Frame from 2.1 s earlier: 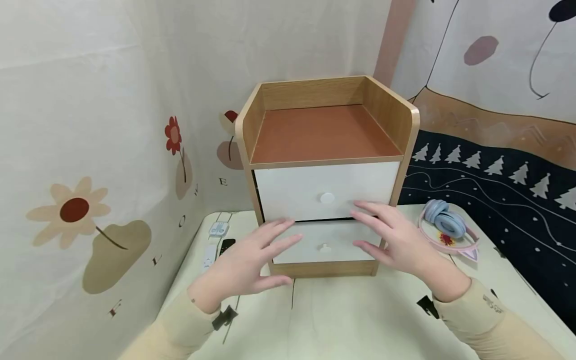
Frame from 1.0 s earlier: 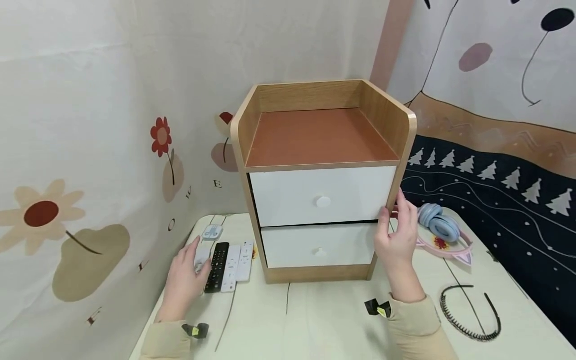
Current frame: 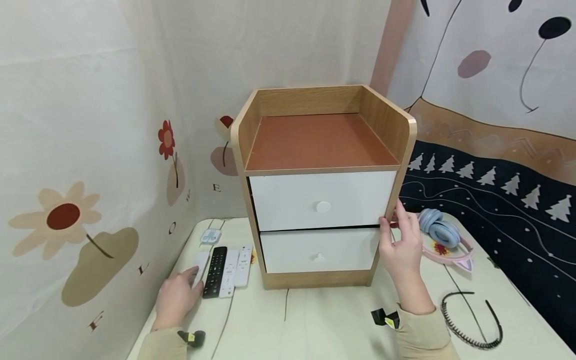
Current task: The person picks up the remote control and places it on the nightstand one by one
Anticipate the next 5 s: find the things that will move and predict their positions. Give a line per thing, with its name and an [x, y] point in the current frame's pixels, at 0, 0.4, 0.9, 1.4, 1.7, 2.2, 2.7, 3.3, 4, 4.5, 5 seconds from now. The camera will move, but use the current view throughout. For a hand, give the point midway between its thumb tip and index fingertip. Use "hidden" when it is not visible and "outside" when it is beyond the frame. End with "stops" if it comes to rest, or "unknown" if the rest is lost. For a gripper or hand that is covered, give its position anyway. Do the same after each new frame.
white remote control: [200, 268] [192, 251] [203, 201] [212, 144] [266, 141] [312, 144] [336, 142] [350, 138] [356, 137] stops
left hand: [188, 276] [184, 260] [191, 212] [202, 164] [250, 162] [294, 158] [322, 154] [339, 150] [344, 148] [330, 154] [277, 179]

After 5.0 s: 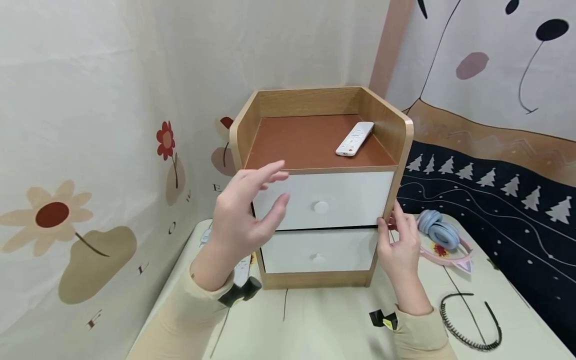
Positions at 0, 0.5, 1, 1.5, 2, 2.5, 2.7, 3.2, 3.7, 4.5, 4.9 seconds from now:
black remote control: [215, 271] [215, 271] [215, 271] [214, 269] [215, 268] [206, 249] [199, 226] [194, 161] [273, 139] [316, 143] [322, 143]
left hand: [275, 180] [218, 224] [211, 251] [206, 272] [203, 279] [196, 256] [190, 237] [180, 183] [257, 159] [300, 155] [305, 153]

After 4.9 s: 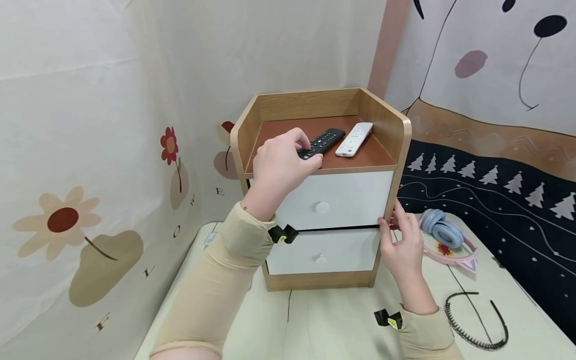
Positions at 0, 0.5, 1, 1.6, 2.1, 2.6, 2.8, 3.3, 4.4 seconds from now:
black remote control: [321, 144] [331, 142] [335, 139] stops
left hand: [305, 154] [322, 152] [329, 149] [320, 148] [268, 164] [218, 216] [220, 232] [224, 255] [220, 275]

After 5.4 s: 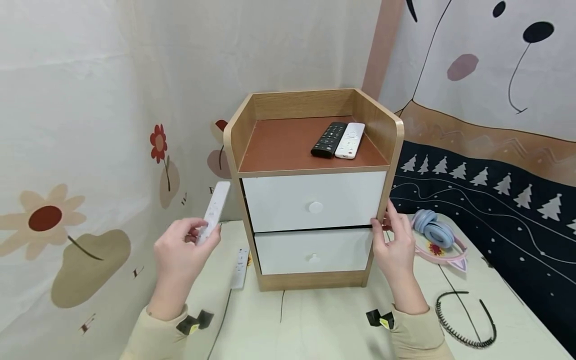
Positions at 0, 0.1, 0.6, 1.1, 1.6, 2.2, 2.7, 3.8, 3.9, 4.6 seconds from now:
white remote control: [213, 213] [208, 202] [215, 144] [278, 142] [293, 144] [304, 144] [311, 141] stops
left hand: [201, 227] [198, 218] [205, 168] [262, 162] [278, 159] [291, 154] [302, 151] [301, 147] [298, 150] [208, 175]

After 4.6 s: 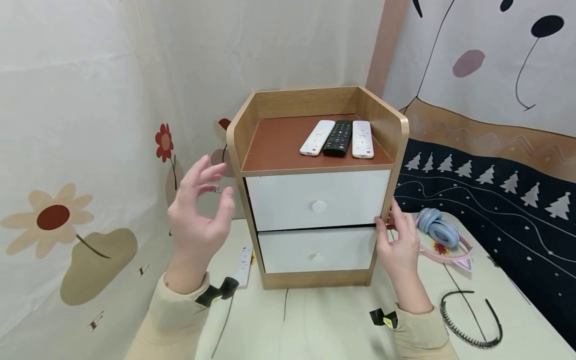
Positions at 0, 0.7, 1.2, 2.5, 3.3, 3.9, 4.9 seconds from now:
white remote control: [243, 266] [243, 266] [243, 266] [241, 263] [239, 257] [223, 220] [206, 136]
left hand: [213, 175] [213, 220] [226, 243] [236, 270] [237, 261] [224, 231] [200, 158]

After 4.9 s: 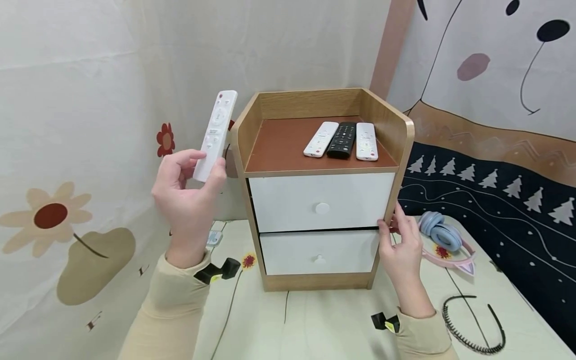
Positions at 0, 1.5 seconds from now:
white remote control: [215, 136] [290, 150]
left hand: [202, 158] [274, 166]

